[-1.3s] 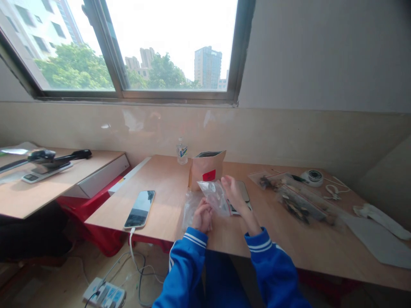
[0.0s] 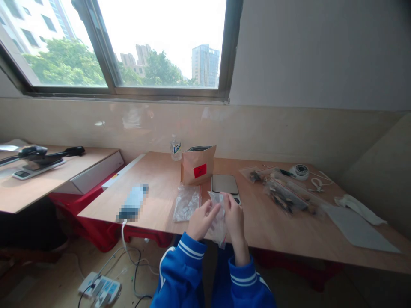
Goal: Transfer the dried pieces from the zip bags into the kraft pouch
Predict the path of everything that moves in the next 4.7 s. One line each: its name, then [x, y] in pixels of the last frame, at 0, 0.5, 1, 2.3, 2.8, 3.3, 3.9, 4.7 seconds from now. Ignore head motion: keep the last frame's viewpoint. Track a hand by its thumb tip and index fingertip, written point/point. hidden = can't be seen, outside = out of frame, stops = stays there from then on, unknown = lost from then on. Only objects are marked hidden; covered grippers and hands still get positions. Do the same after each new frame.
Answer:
clear zip bag: [218, 221] [220, 223] [192, 199] [188, 204] stops
clear zip bag: [282, 197] [282, 197] [282, 197] [280, 200] [237, 220] [226, 212] [213, 212] [215, 213]
left hand: [218, 204]/[217, 213] [216, 208]/[209, 214] [184, 191]/[182, 197] [198, 198]/[199, 194] [241, 215]/[242, 219] [229, 209]/[234, 213] [217, 209]/[222, 213] [217, 215]/[213, 232]
right hand: [226, 194]/[220, 194] [239, 200]/[229, 200] [248, 202]/[233, 204] [283, 193]/[287, 198] [245, 209]/[244, 210] [229, 211]/[230, 204] [218, 213]/[218, 210] [230, 210]/[231, 217]

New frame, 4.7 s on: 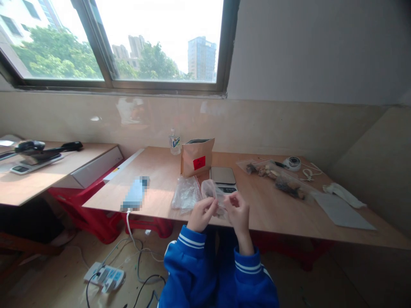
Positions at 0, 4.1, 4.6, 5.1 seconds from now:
clear zip bag: [215, 198] hidden [194, 187] [197, 183]
right hand: [228, 196]/[229, 202] [202, 142]/[198, 144] [201, 165]/[195, 169] [203, 171]/[198, 166]

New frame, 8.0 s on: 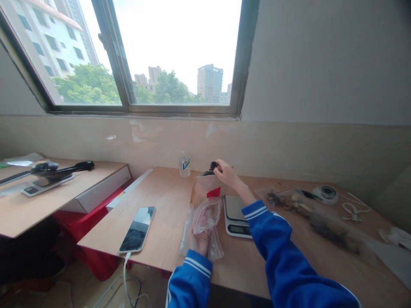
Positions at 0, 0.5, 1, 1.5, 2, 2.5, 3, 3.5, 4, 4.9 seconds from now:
clear zip bag: [207, 221] [208, 220] [209, 220] [212, 220] [235, 228] [202, 232] [205, 233] stops
left hand: [196, 220]/[199, 214] [195, 220]/[198, 213] [199, 219]/[202, 213] [204, 222]/[201, 213] [218, 225]/[221, 216] [194, 211]/[190, 213] [185, 186]/[186, 181] unknown
right hand: [216, 168]/[216, 170] [224, 158]/[222, 159] [210, 167]/[207, 164] [223, 187]/[225, 185] [245, 199]/[236, 204] [268, 218]/[256, 224] [287, 238]/[274, 244] [286, 237]/[274, 245] [286, 238]/[271, 244] [297, 238]/[280, 244]

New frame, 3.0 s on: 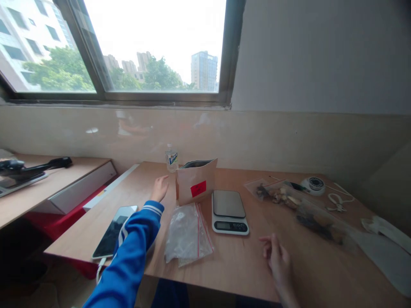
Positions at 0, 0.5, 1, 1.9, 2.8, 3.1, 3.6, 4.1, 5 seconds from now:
clear zip bag: [322, 228] [322, 228] [322, 228] [322, 228] [307, 215] [253, 220] [222, 246] [234, 264] [239, 241]
right hand: [272, 235]/[260, 241] [271, 234]/[259, 241] [271, 235]/[257, 241] [282, 235]/[265, 241] [312, 209]/[315, 213] [259, 216]/[262, 221] [229, 263]/[226, 262] [232, 273]/[232, 270] [269, 229]/[265, 231]

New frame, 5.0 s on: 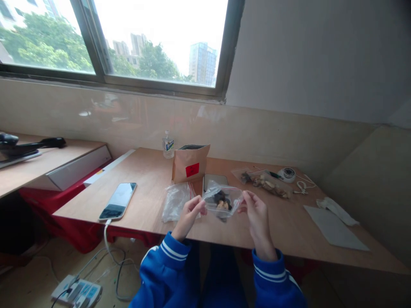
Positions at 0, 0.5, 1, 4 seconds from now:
clear zip bag: [222, 200] [211, 194] [197, 187] hidden
left hand: [203, 199]/[202, 213] [198, 195]/[208, 193] [188, 190]/[189, 187] unknown
right hand: [243, 191]/[242, 195] [230, 188]/[231, 189] [196, 191]/[192, 183] [188, 149]/[182, 148]

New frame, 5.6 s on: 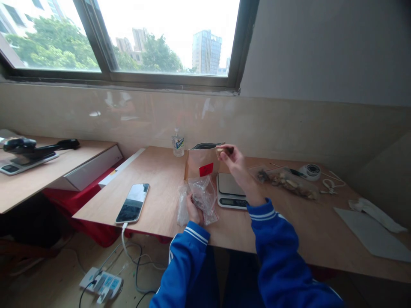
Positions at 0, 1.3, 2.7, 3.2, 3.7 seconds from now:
clear zip bag: [202, 197] [203, 197] [202, 191] [203, 190] [217, 192]
small brown dried piece: hidden hidden [214, 175] [210, 146] hidden
left hand: [192, 192]/[198, 191] [192, 192]/[196, 191] [198, 192]/[197, 192] [198, 192]/[197, 191] [210, 193]/[207, 191]
right hand: [219, 153]/[219, 150] [216, 155]/[209, 157] [218, 171]/[218, 170] [212, 143]/[208, 146] [230, 180]/[228, 180]

